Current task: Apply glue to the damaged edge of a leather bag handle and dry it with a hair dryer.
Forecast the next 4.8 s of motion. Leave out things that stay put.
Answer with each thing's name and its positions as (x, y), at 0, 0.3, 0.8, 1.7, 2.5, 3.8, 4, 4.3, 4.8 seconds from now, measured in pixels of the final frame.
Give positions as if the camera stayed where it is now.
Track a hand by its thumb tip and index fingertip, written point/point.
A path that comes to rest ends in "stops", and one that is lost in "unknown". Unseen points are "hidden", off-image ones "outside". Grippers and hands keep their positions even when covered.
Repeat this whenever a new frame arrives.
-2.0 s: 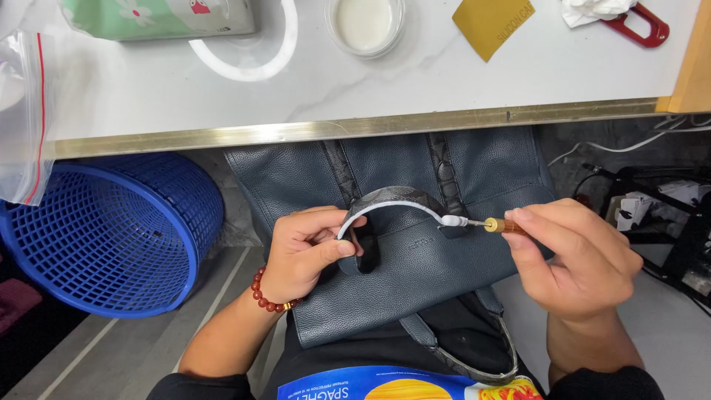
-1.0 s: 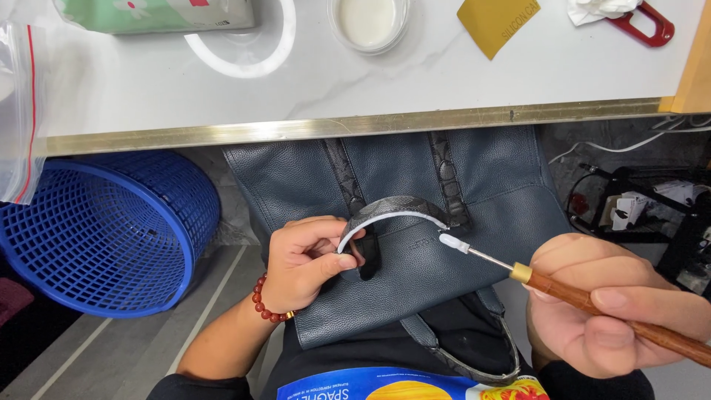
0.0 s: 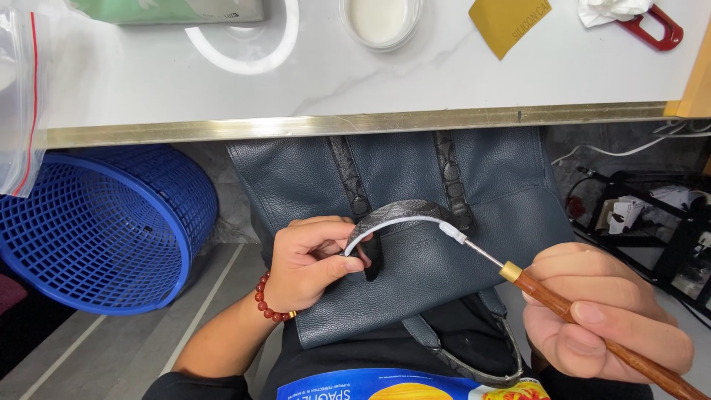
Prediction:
wooden-handled glue applicator: (562, 308) (561, 308) (558, 307) (558, 309) (564, 311) (574, 222) stops
right hand: (581, 328)/(596, 303) (583, 326)/(597, 301) (580, 326)/(594, 301) (579, 334)/(596, 305) (591, 341)/(602, 307) (630, 216)/(612, 201) (630, 217)/(612, 206) (626, 214)/(613, 201) (635, 218)/(611, 202)

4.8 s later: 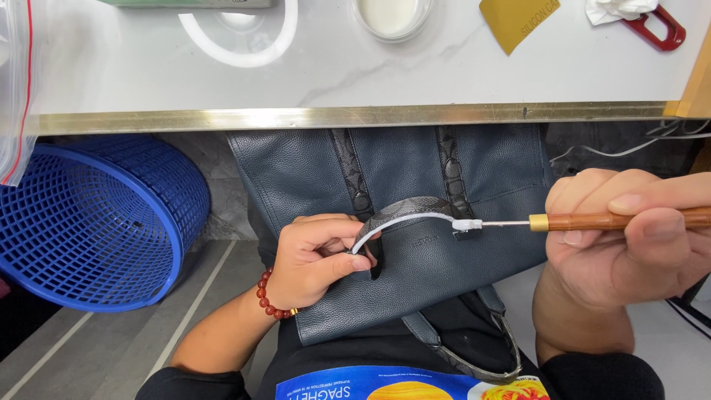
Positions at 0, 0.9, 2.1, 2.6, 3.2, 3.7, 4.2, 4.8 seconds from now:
wooden-handled glue applicator: (584, 221) (578, 215) (584, 212) (585, 212) (585, 211) (581, 208) (590, 215) (624, 155)
left hand: (364, 262)/(371, 236) (365, 262)/(372, 238) (365, 261)/(373, 234) (365, 259)/(374, 233) (368, 257)/(376, 231) (368, 258)/(377, 232) (368, 257)/(377, 231) (354, 229)/(370, 208)
right hand: (649, 214)/(623, 199) (643, 201)/(619, 198) (646, 195)/(623, 195) (643, 200)/(619, 199) (652, 193)/(632, 187) (645, 189)/(627, 180) (652, 193)/(636, 184) (691, 142)/(635, 174)

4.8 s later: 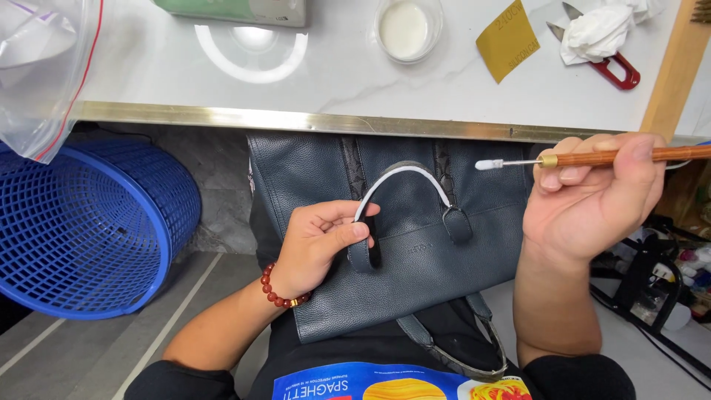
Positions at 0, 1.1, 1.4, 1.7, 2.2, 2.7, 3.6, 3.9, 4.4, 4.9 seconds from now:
dark blue leather bag: (402, 227) (396, 238) (396, 238) (395, 239) (397, 230) (412, 242) (422, 253) (419, 259) (429, 248) (433, 249)
wooden-handled glue applicator: (593, 159) (550, 39) (499, 26) (495, 18) outside stops
left hand: (362, 227)/(375, 210) (362, 226)/(370, 199) (364, 232)/(370, 202) (366, 230)/(371, 200) (363, 221)/(370, 192) (374, 225)/(383, 200) (357, 229)/(370, 210) (371, 232)/(380, 209) (388, 237)/(395, 211) (384, 235)/(389, 215)
right hand: (642, 151)/(602, 180) (559, 64)/(560, 25) (530, 54)/(523, 11) (528, 48)/(528, 2) (542, 158)/(558, 134) (483, 329)/(471, 312) outside outside (627, 265)/outside (561, 249)/(604, 262)

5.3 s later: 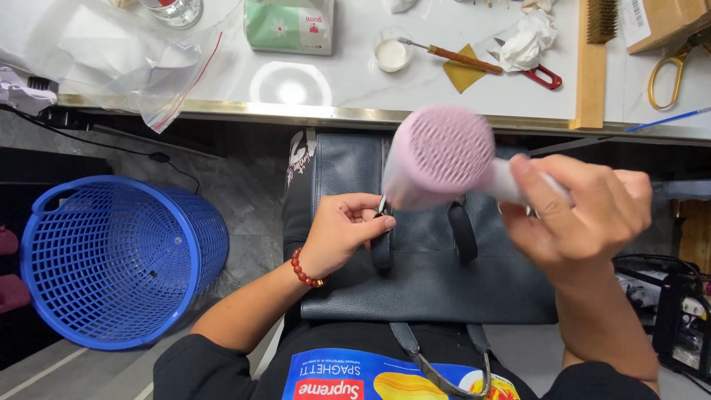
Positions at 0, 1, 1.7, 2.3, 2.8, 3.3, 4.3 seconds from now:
pink and white hair dryer: (449, 161) (449, 163) (422, 164) (469, 123) (498, 138) (511, 198) (512, 208)
left hand: (388, 223)/(394, 208) (387, 229)/(396, 222) (384, 227)/(387, 226) (385, 227)/(391, 226) stops
right hand: (515, 182)/(513, 157) (502, 180)/(504, 165) (491, 174)/(489, 162) (540, 153)/(546, 130) (553, 157)/(568, 141) (532, 187)/(578, 178) (558, 167)/(580, 176)

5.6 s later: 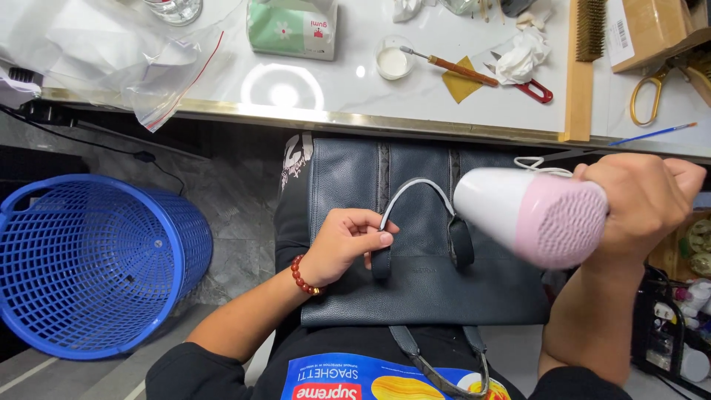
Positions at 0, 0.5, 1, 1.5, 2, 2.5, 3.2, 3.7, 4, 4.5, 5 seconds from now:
pink and white hair dryer: (535, 213) (519, 194) (440, 221) (423, 235) (455, 217) (462, 212) (438, 230) (421, 224) (444, 194) (419, 218) (446, 174)
right hand: (577, 178)/(589, 189) (544, 162)/(570, 174) (472, 171)/(506, 174) (454, 193)/(489, 187) (462, 189)/(519, 185) (471, 187)/(528, 177) (460, 206)/(505, 187) (465, 184)/(489, 183) (464, 164)/(513, 164) (458, 174)/(483, 175) (482, 139)/(515, 156)

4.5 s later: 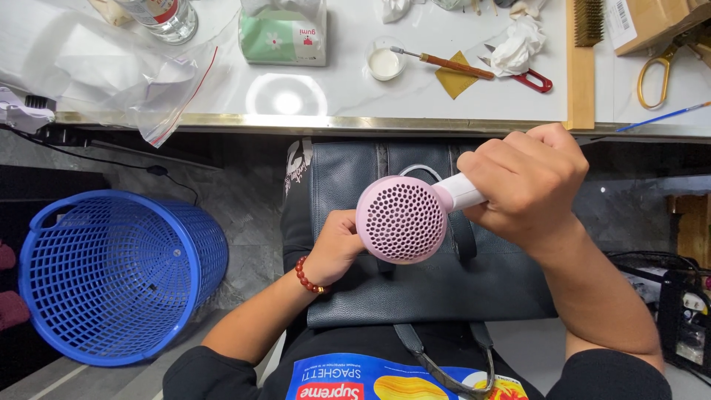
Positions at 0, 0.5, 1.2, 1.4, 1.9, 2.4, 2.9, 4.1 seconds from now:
pink and white hair dryer: (409, 216) (434, 170) (432, 164) (455, 150) (434, 158) (485, 173) (490, 184) (450, 188)
left hand: (382, 236)/(388, 233) (384, 232)/(394, 227) (382, 231)/(394, 227) (381, 228)/(393, 225) (382, 228)/(393, 226) (378, 226)/(389, 224) (377, 222)/(389, 221) (385, 234)/(392, 230)
right hand: (446, 169)/(471, 169) (466, 133)/(502, 147) (458, 132)/(496, 138) (487, 121)/(520, 134) (485, 128)/(504, 140) (499, 163)/(548, 165) (500, 169)/(545, 176) (474, 184)/(521, 168)

